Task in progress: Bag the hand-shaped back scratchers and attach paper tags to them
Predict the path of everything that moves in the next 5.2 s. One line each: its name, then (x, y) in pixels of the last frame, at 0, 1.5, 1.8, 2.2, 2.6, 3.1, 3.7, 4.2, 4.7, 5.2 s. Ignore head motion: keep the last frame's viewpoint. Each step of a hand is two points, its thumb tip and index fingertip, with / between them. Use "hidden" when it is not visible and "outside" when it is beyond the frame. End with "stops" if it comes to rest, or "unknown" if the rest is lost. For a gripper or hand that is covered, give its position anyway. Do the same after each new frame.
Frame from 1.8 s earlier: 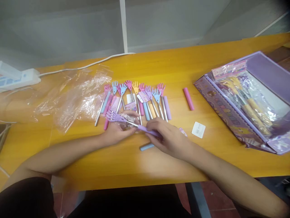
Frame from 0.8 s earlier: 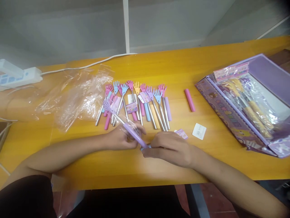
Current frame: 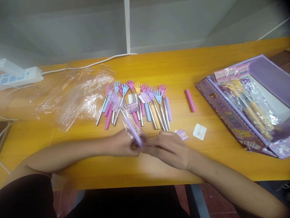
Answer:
purple hand-shaped back scratcher: (128, 123) (126, 118) (127, 112) (128, 111) (129, 112) (132, 115) (134, 116) (134, 116) (133, 115) (133, 120)
clear plastic bag: (122, 111) (122, 111) (125, 109) (128, 111) (128, 112) (130, 108) (132, 109) (131, 109) (129, 108) (128, 108)
left hand: (137, 151)/(145, 148) (143, 152)/(151, 137) (136, 126)/(144, 128) (139, 127)/(143, 124) (138, 125)/(143, 125) (143, 133)/(148, 130) (144, 134)/(147, 137) (145, 145)/(148, 139) (145, 139)/(149, 136) (145, 143)/(150, 140)
right hand: (152, 148)/(140, 147) (146, 146)/(146, 145) (147, 146)/(148, 145) (152, 152)/(147, 153) (151, 147)/(144, 149) (147, 146)/(143, 143) (146, 140)/(144, 134) (146, 140)/(144, 134) (157, 126)/(153, 123) (143, 143)/(156, 145)

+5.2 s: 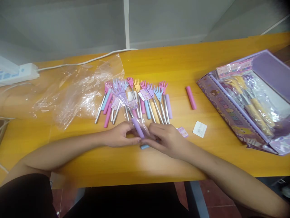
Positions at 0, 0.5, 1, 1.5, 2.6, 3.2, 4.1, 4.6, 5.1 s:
purple hand-shaped back scratcher: (132, 117) (133, 116) (134, 119) (137, 122) (148, 139) (141, 143) (124, 153) stops
clear plastic bag: (127, 105) (129, 107) (129, 108) (133, 106) (148, 129) (140, 137) (127, 148) stops
purple and white paper tag: (145, 94) (145, 94) (145, 94) (145, 94) (145, 94) (145, 94) (144, 95) (151, 101) (156, 106)
left hand: (145, 141)/(150, 138) (143, 141)/(147, 136) (145, 147)/(146, 144) (145, 154)/(147, 153) (142, 164)/(138, 168) (140, 129)/(141, 126) (139, 128)/(138, 135) stops
right hand: (143, 141)/(156, 143) (148, 134)/(153, 141) (145, 141)/(154, 144) (144, 148)/(145, 149) (150, 136)/(151, 136) (144, 139)/(147, 140) (146, 118)/(143, 103) (151, 115)/(147, 102) (163, 108)/(162, 106)

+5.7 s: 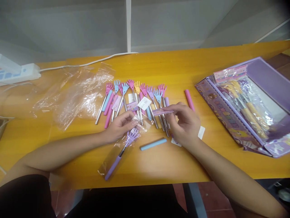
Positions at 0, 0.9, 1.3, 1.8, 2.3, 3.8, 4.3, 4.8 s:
purple hand-shaped back scratcher: (121, 154) (122, 153) (123, 153) (128, 159) (129, 162) (130, 164) stops
clear plastic bag: (123, 148) (122, 149) (124, 149) (128, 153) (129, 155) (130, 157) stops
purple and white paper tag: (162, 111) (151, 132) (146, 132) (146, 131) (148, 127) (158, 119) (167, 114) (154, 117)
left hand: (138, 123)/(135, 124) (139, 127)/(142, 113) (139, 127)/(144, 116) (140, 130)/(148, 117) (141, 135)/(147, 111) (140, 138)/(149, 115) (140, 136)/(148, 113) (141, 138)/(148, 112)
right hand: (167, 112)/(163, 111) (156, 134)/(157, 137) (155, 135)/(151, 139) (155, 136)/(151, 141) (154, 129)/(153, 132) (157, 121)/(157, 106) (168, 113)/(171, 106) (157, 120)/(163, 117)

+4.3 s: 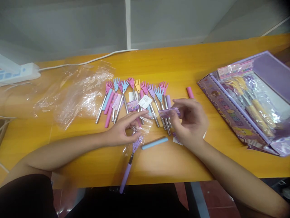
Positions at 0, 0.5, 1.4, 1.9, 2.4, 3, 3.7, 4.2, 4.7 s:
purple hand-shaped back scratcher: (130, 163) (131, 163) (133, 162) (133, 161) (133, 161) (134, 161) (134, 158) stops
purple and white paper tag: (169, 113) (155, 115) (147, 121) (147, 121) (147, 121) (148, 121) (144, 124) (143, 125) (154, 112)
left hand: (140, 136)/(149, 112) (142, 137)/(148, 111) (137, 134)/(149, 114) (138, 135)/(151, 116) (136, 133)/(150, 118) (131, 123)/(149, 116) (128, 118)/(149, 112) stops
right hand: (170, 111)/(173, 104) (158, 119)/(164, 115) (156, 123)/(154, 121) (156, 124)/(153, 122) (157, 123)/(156, 123) (156, 124)/(160, 126) (153, 126)/(151, 125) (152, 127)/(151, 126) (161, 116)/(162, 116)

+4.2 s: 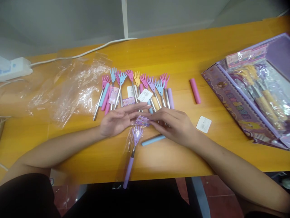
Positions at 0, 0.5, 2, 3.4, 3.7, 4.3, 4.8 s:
purple hand-shaped back scratcher: (132, 156) (133, 157) (133, 156) (131, 158) (132, 156) (128, 155) (126, 156)
purple and white paper tag: (142, 121) (153, 107) (144, 119) (148, 120) (148, 119) (146, 122) (146, 123)
left hand: (126, 115)/(148, 105) (125, 113)/(147, 105) (125, 112)/(149, 106) (143, 133)/(153, 113) (145, 130)/(152, 128) (143, 124)/(152, 127) (144, 125)/(151, 131)
right hand: (151, 123)/(151, 121) (162, 111)/(163, 111) (155, 121)/(147, 116) (160, 114)/(163, 117) (160, 114)/(159, 116) (155, 122)/(149, 120) (154, 125)/(149, 123)

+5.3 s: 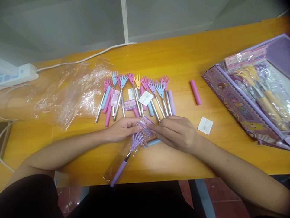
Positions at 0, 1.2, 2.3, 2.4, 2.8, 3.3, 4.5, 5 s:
purple hand-shaped back scratcher: (126, 159) (126, 158) (126, 157) (127, 157) (127, 156) (128, 170) (149, 168) (149, 168)
clear plastic bag: (127, 153) (127, 153) (126, 152) (127, 151) (127, 151) (129, 164) (148, 162) (148, 162)
purple and white paper tag: (146, 125) (146, 124) (147, 123) (146, 122) (147, 121) (139, 135) (145, 129) (145, 129)
left hand: (146, 129)/(153, 131) (144, 127)/(153, 127) (144, 126)/(145, 120) (141, 124)/(138, 116) (139, 121)/(138, 114) (144, 125)/(137, 133) (144, 131)/(143, 130) (144, 129)/(143, 130)
right hand: (154, 132)/(148, 127) (152, 133)/(148, 129) (153, 123)/(163, 134) (153, 121)/(163, 134) (155, 120)/(163, 132) (146, 134)/(150, 140) (152, 125)/(153, 131) (154, 128)/(154, 133)

